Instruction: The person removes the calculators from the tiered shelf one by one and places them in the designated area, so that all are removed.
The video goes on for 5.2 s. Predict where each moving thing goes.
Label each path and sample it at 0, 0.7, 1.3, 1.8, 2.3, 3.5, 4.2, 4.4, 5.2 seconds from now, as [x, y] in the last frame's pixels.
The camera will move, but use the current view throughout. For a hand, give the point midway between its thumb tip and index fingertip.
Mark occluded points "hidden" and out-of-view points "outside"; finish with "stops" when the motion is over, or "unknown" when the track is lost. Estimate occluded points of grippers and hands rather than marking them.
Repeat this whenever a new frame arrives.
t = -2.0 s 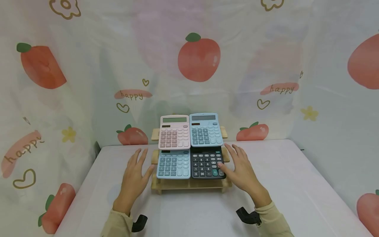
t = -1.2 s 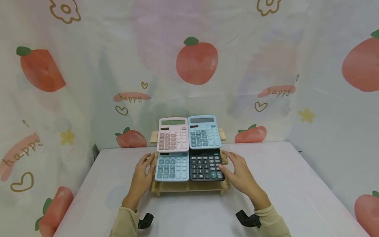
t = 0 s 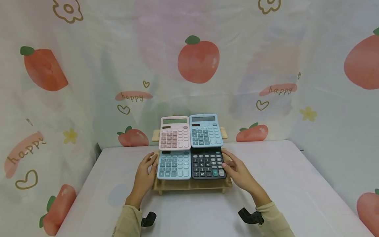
black calculator: [208, 163] [208, 163] [212, 164] [219, 163] [224, 163] [246, 155] [251, 153] [251, 154] [246, 159]
right hand: [228, 156] [229, 157] [231, 157] [238, 156] [244, 155] [266, 148] [272, 149] [271, 151] [266, 156]

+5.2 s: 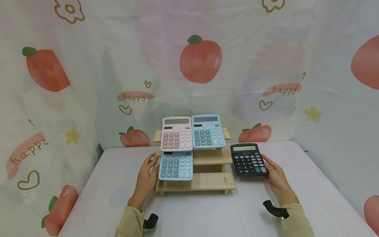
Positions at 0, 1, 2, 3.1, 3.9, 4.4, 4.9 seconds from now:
right hand: [270, 157] [268, 160] [272, 159] [257, 153] [230, 159] [213, 167] [205, 172]

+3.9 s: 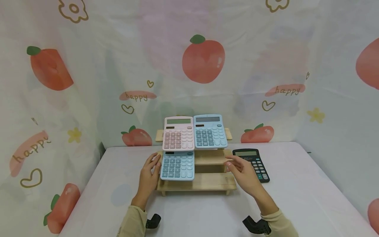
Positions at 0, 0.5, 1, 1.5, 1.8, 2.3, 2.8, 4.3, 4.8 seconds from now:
light blue calculator: [178, 165] [178, 165] [178, 165] [178, 165] [178, 164] [181, 166] [183, 168] [190, 169] [194, 175]
right hand: [232, 159] [215, 167] [207, 172] [200, 170] [198, 170] [202, 170] [204, 168] [211, 167] [215, 170]

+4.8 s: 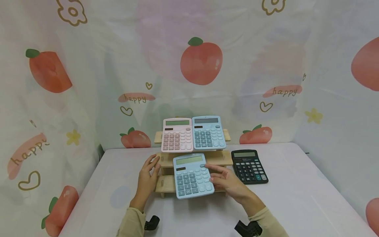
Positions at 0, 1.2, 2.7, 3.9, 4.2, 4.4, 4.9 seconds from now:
light blue calculator: [193, 176] [224, 169] [259, 161] [276, 158] [279, 159] [280, 163] [279, 165]
right hand: [213, 171] [244, 164] [278, 153] [296, 155] [300, 157] [301, 161] [301, 162]

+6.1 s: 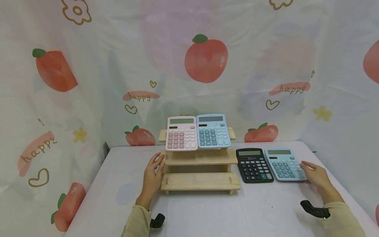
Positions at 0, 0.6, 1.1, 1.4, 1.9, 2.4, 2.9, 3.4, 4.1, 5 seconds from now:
right hand: [309, 161] [314, 157] [306, 152] [294, 150] [279, 146] [266, 143] [253, 141] [241, 138] [233, 137] [234, 137]

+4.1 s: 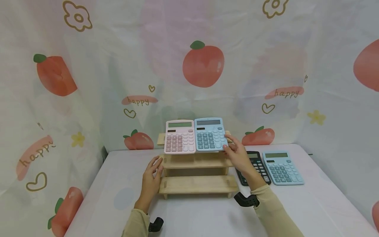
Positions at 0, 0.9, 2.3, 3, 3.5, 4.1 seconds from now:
light blue calculator: [211, 134] [212, 135] [222, 137] [226, 144] [230, 149] [233, 155]
right hand: [231, 140] [231, 140] [242, 143] [248, 150] [252, 155] [255, 162]

